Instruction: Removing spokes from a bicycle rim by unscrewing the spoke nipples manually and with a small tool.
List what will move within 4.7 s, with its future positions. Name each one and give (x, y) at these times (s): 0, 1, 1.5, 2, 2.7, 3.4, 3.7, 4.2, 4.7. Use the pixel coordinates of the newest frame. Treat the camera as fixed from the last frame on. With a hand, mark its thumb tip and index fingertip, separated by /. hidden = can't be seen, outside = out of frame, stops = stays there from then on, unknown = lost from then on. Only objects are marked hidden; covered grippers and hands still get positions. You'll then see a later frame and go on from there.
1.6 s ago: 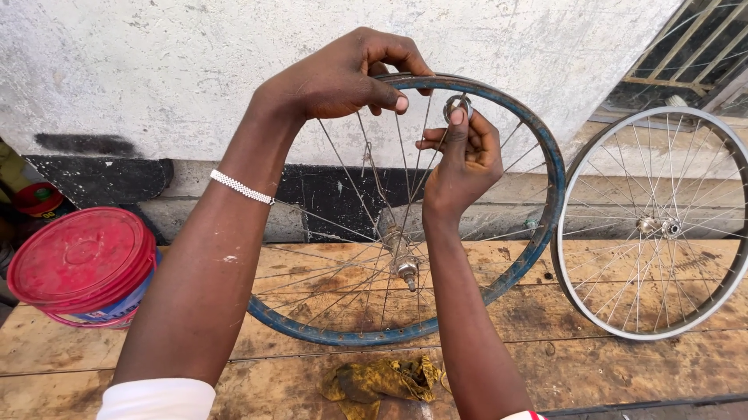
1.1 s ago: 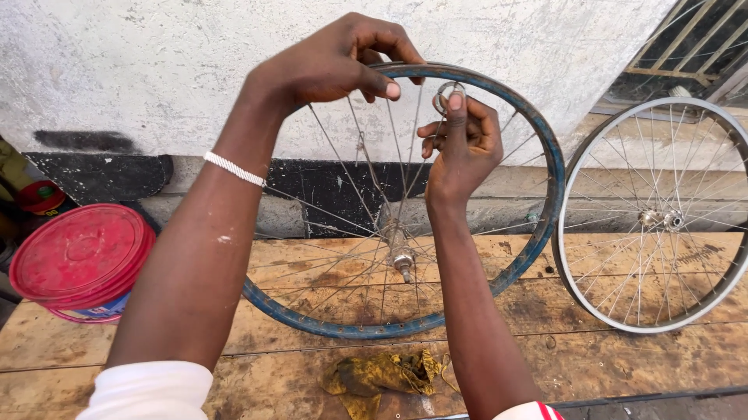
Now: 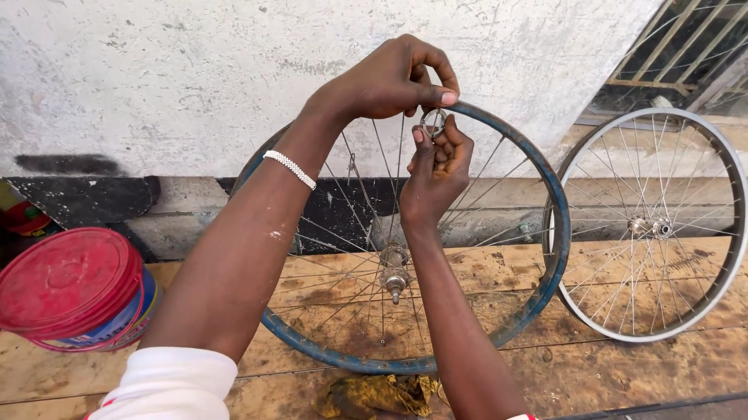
blue bicycle wheel: (397, 243) (407, 224) (407, 225) (403, 225) (409, 226) (400, 226) (399, 225) (396, 226) (404, 241)
round metal spoke wrench: (435, 124) (445, 108) (454, 112) (448, 110) (453, 112) (440, 108) (435, 107) (440, 107) (437, 124)
left hand: (459, 105)/(453, 102) (459, 83)/(453, 88) (468, 85)/(462, 88) (458, 82)/(451, 89) (466, 86)/(461, 87) (451, 80)/(446, 86) (448, 79)/(444, 86) (449, 80)/(444, 89) (446, 102)/(446, 109)
right hand: (423, 130)/(446, 119) (455, 113)/(430, 114) (467, 119)/(442, 112) (469, 106)/(436, 108) (442, 116)/(465, 115) (475, 107)/(430, 109) (421, 113)/(445, 113) (450, 112)/(453, 110) (444, 126)/(426, 133)

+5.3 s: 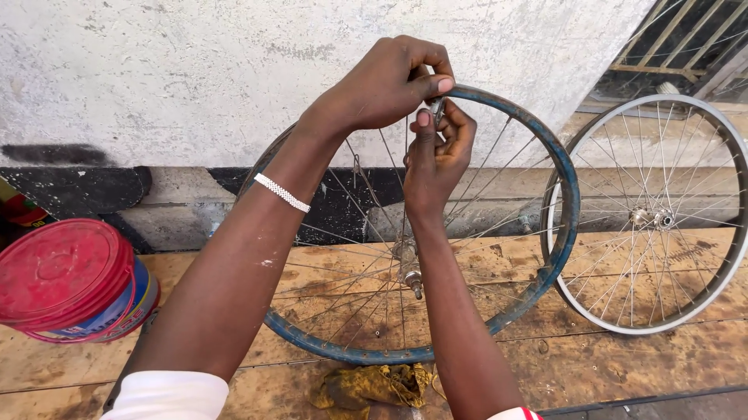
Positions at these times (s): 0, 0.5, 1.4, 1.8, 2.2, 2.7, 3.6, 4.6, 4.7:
round metal spoke wrench: (436, 111) (438, 113) (446, 115) (449, 116) (447, 117) (448, 115) (504, 141) (435, 91) (446, 94)
left hand: (452, 85)/(443, 95) (450, 84)/(446, 99) (459, 88)/(447, 97) (461, 86)/(447, 99) (458, 90)/(447, 100) (459, 88)/(447, 99) (459, 87)/(450, 101) (410, 89)/(425, 71) (439, 82)/(440, 85)
right hand: (427, 115)/(443, 107) (465, 105)/(442, 113) (442, 122)/(441, 122) (472, 112)/(451, 125) (429, 119)/(457, 110) (456, 114)/(453, 117) (504, 150)/(507, 138) (448, 79)/(432, 87) (455, 88)/(442, 86)

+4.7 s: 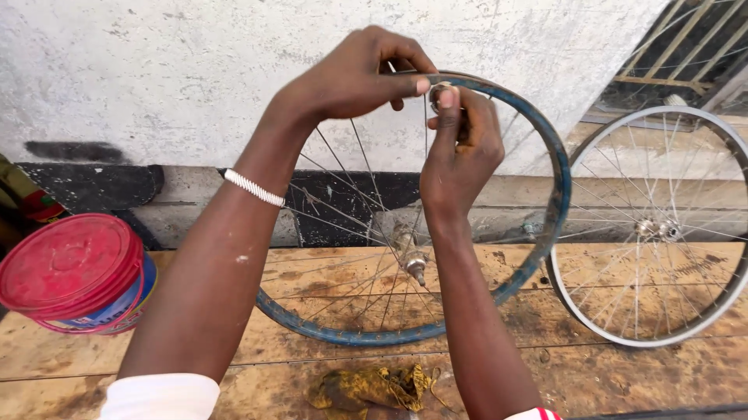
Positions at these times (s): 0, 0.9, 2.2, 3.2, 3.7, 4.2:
left hand: (436, 87)/(438, 90) (452, 72)/(448, 87) (451, 75)/(446, 90) (455, 80)/(443, 82) (445, 80)/(434, 79) (440, 82)/(434, 86)
right hand: (451, 92)/(439, 91) (446, 110)/(458, 96) (433, 112)/(454, 102) (463, 107)/(485, 115) (450, 106)/(453, 114) (428, 119)/(443, 109)

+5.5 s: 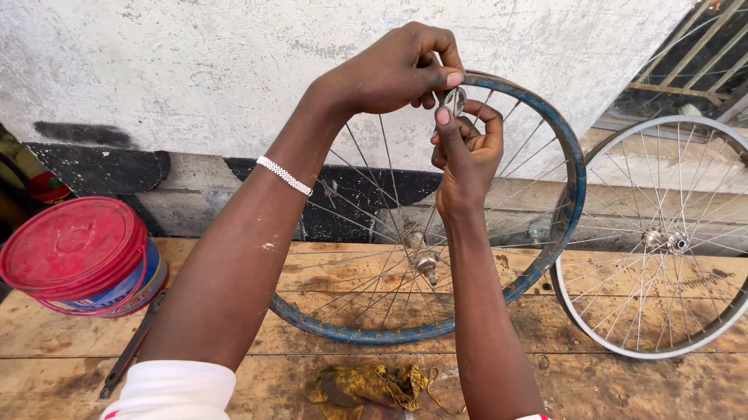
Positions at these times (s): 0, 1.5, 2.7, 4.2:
left hand: (461, 80)/(451, 86) (464, 78)/(450, 83) (474, 82)/(464, 86) (510, 79)/(449, 83)
right hand: (442, 114)/(466, 110) (469, 101)/(465, 106) (446, 108)/(461, 114) (452, 111)/(462, 108)

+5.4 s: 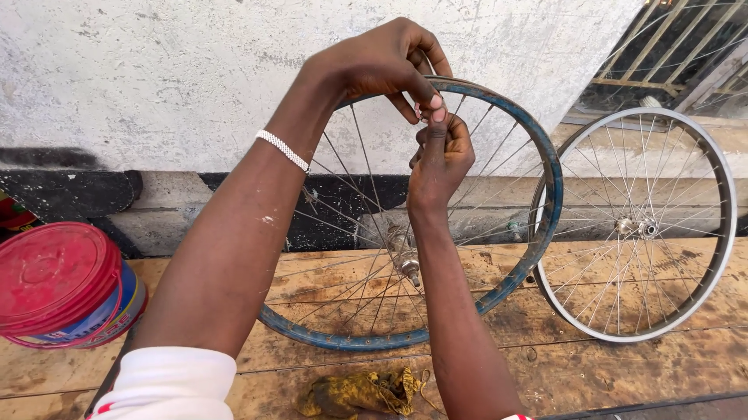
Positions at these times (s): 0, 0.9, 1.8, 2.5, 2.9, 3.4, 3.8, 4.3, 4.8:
left hand: (436, 108)/(447, 88) (466, 101)/(429, 103) (462, 88)/(432, 105) (438, 104)/(431, 99) (453, 102)/(435, 88) (470, 89)/(437, 105) (479, 92)/(450, 103) (467, 105)/(447, 110) (469, 71)/(413, 99)
right hand: (441, 111)/(427, 120) (425, 117)/(461, 109) (435, 119)/(419, 120) (433, 117)/(413, 123) (430, 117)/(418, 119) (412, 116)/(422, 124) (430, 121)/(438, 123) (440, 123)/(430, 121) (445, 113)/(445, 111)

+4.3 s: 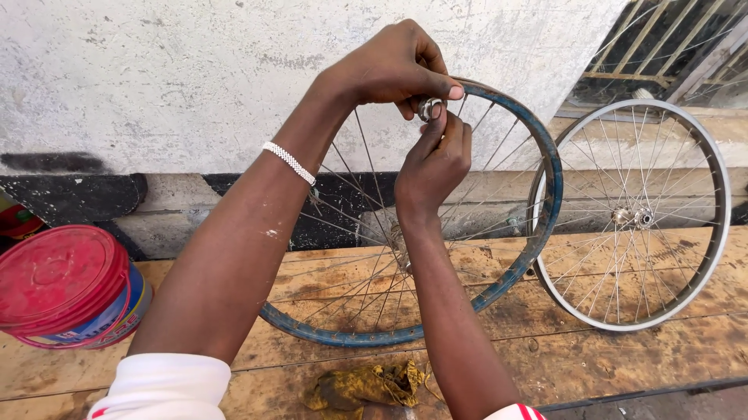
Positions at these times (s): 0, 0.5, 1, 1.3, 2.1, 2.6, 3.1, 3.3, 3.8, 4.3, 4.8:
round metal spoke wrench: (430, 110) (432, 107) (426, 100) (450, 102) (442, 110) (444, 107) (449, 108) (446, 109) (446, 108) (456, 111) (457, 103)
left hand: (466, 96)/(447, 102) (467, 63)/(414, 92) (447, 63)/(418, 97) (454, 66)/(448, 80) (449, 76)/(445, 87) (451, 79)/(445, 92) (456, 81)/(446, 96) (455, 79)/(445, 93) (454, 78)/(446, 94) (460, 82)/(453, 96) (460, 81)/(450, 96)
right hand: (441, 114)/(431, 114) (445, 104)/(445, 102) (423, 115)/(431, 101) (440, 114)/(443, 108) (443, 119)/(445, 112) (440, 123)/(451, 114) (451, 119)/(456, 117) (456, 116)/(450, 113) (450, 113)/(458, 112) (441, 116)/(452, 113) (447, 106)/(451, 111)

